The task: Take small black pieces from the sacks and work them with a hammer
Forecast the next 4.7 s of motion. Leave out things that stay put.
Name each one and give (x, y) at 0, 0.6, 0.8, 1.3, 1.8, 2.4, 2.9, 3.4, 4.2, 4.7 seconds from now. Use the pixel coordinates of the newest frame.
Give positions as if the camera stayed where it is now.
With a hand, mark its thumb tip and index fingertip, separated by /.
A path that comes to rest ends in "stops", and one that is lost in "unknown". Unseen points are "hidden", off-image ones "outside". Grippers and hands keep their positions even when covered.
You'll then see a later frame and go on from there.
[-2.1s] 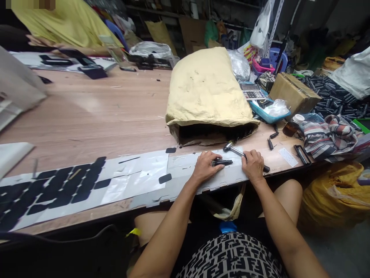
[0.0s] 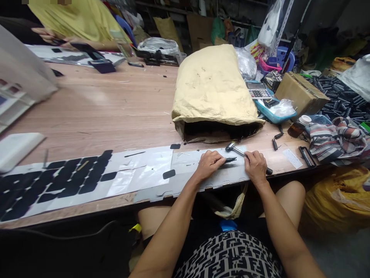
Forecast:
small metal hammer with black grip: (244, 155) (244, 156) (243, 156) (243, 155) (244, 156) (244, 155) (244, 156) (245, 155) (244, 164) (240, 165)
small black piece: hidden hidden hidden hidden (226, 145) (226, 148) (222, 157) stops
left hand: (226, 161)/(224, 166) (228, 200)/(234, 190) (223, 159)/(223, 155) (214, 129)/(210, 129) (220, 148)/(218, 141) (230, 141)/(224, 145) (225, 159)/(222, 159) stops
right hand: (246, 157)/(244, 154) (246, 158)/(244, 154) (246, 158)/(244, 154) (246, 158)/(244, 154) (246, 158)/(245, 154) (246, 158)/(244, 154) (246, 158)/(245, 154) (248, 158)/(245, 152) (249, 166)/(244, 162) (244, 166)/(239, 163)

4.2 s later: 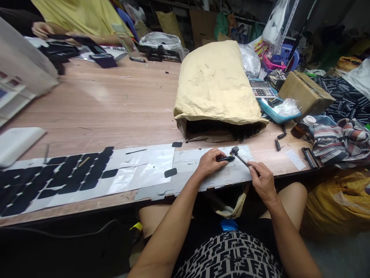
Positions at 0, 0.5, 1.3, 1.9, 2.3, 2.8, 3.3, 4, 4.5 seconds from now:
small metal hammer with black grip: (247, 164) (243, 166) (245, 154) (244, 155) (244, 154) (244, 154) (245, 155) (246, 166) (243, 165)
small black piece: (225, 158) (225, 158) (227, 168) hidden hidden hidden hidden hidden hidden
small black piece: hidden hidden hidden hidden hidden (209, 136) (225, 160) stops
left hand: (226, 161)/(226, 158) (227, 161)/(226, 158) (228, 170)/(227, 169) (232, 194)/(232, 192) (202, 131)/(199, 127) (213, 140)/(211, 136) (226, 163)/(227, 157) stops
right hand: (252, 167)/(246, 163) (247, 167)/(242, 163) (246, 155)/(245, 152) (246, 156)/(244, 152) (246, 157)/(244, 153) (246, 157)/(244, 153) (246, 156)/(245, 152) (249, 167)/(244, 164) (246, 166)/(242, 163)

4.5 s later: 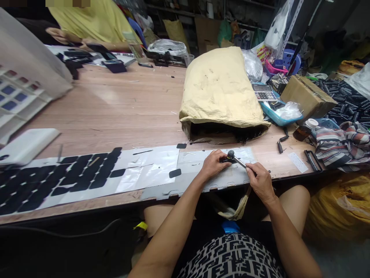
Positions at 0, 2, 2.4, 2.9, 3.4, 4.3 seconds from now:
small metal hammer with black grip: (245, 167) (250, 157) (250, 157) (249, 162) (249, 168) (256, 159)
small black piece: hidden hidden (228, 161) (229, 161) (228, 160) (231, 170)
left hand: (230, 163)/(229, 160) (236, 138)/(232, 135) (226, 164)/(227, 161) (228, 163)/(230, 159) (229, 162)/(230, 159) (229, 174)/(232, 170)
right hand: (248, 168)/(243, 165) (252, 160)/(250, 155) (251, 158)/(251, 155) (253, 165)/(249, 160) (252, 170)/(248, 166) (256, 159)/(254, 155)

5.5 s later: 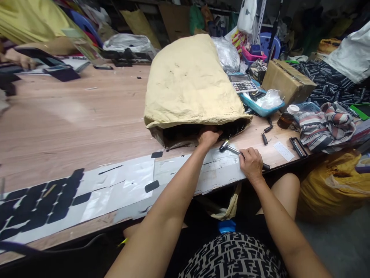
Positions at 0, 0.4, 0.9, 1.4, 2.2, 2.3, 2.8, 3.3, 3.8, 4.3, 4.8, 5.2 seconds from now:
small metal hammer with black grip: (239, 154) (241, 154) (237, 158) (231, 163) (235, 150) (235, 152) (234, 150) (235, 151) (235, 152) (235, 152) (237, 153) (234, 165)
left hand: (222, 132)/(218, 133) (211, 164)/(210, 162) (212, 164)/(211, 161) (212, 164)/(212, 160) (212, 165)/(212, 162) (214, 171)/(213, 168) (217, 197)/(219, 194) (200, 155)/(201, 155) (191, 136)/(188, 133) (212, 164)/(212, 162) (212, 163)/(213, 159) (212, 163)/(213, 159)
right hand: (241, 155)/(240, 152) (241, 155)/(240, 151) (240, 159)/(236, 155) (235, 165)/(230, 162) (236, 152)/(234, 149) (235, 152)/(234, 149) (235, 152)/(234, 149) (236, 153)/(234, 149) (236, 153)/(234, 150) (236, 153)/(234, 149) (238, 153)/(234, 148) (237, 166)/(231, 162)

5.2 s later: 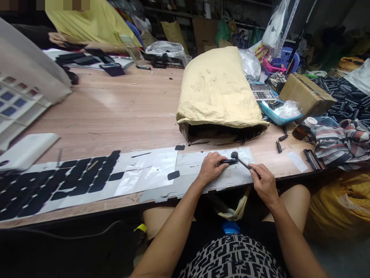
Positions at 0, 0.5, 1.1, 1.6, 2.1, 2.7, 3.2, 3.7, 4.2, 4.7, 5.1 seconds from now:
small metal hammer with black grip: (249, 168) (242, 171) (249, 156) (249, 157) (249, 156) (249, 157) (249, 157) (249, 157) (250, 164) (248, 167) (250, 159)
small black piece: (228, 161) (228, 162) (229, 161) (241, 207) hidden hidden hidden hidden hidden hidden hidden
left hand: (227, 163)/(228, 160) (227, 164)/(226, 162) (226, 161)/(227, 161) (235, 205)/(238, 204) (228, 195)/(225, 210) (228, 155)/(227, 155) (224, 136)/(218, 135) (229, 164)/(227, 159) stops
right hand: (252, 169)/(246, 164) (246, 171)/(240, 167) (251, 157)/(248, 154) (250, 158)/(248, 154) (250, 159)/(248, 154) (250, 159)/(248, 155) (250, 159)/(248, 155) (249, 158)/(248, 155) (254, 166)/(249, 162) (251, 169)/(245, 165) (252, 159)/(248, 156)

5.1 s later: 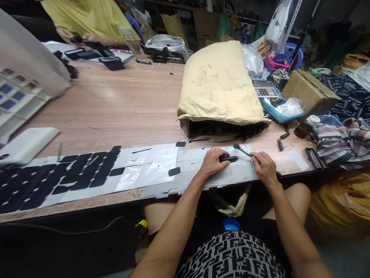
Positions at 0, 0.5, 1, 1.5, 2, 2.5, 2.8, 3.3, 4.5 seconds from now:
small metal hammer with black grip: (252, 157) (252, 154) (252, 154) (253, 155) (252, 154) (253, 155) (255, 157) (251, 166) (253, 154)
small black piece: (229, 158) (229, 170) hidden hidden hidden hidden hidden hidden hidden
small black piece: hidden hidden hidden hidden hidden (228, 161) (229, 160) (230, 160) (237, 201)
left hand: (229, 162)/(230, 157) (230, 174)/(232, 171) (232, 195)/(233, 193) (218, 150)/(216, 147) (212, 136)/(209, 132) (227, 164)/(227, 159) (228, 162)/(229, 159) (228, 162)/(229, 159) (235, 202)/(237, 198)
right hand: (254, 157)/(250, 154) (253, 155)/(251, 151) (253, 155)/(251, 151) (253, 155)/(251, 151) (253, 156)/(251, 152) (253, 155)/(251, 152) (256, 158)/(252, 154) (254, 167)/(249, 164) (254, 155)/(251, 152)

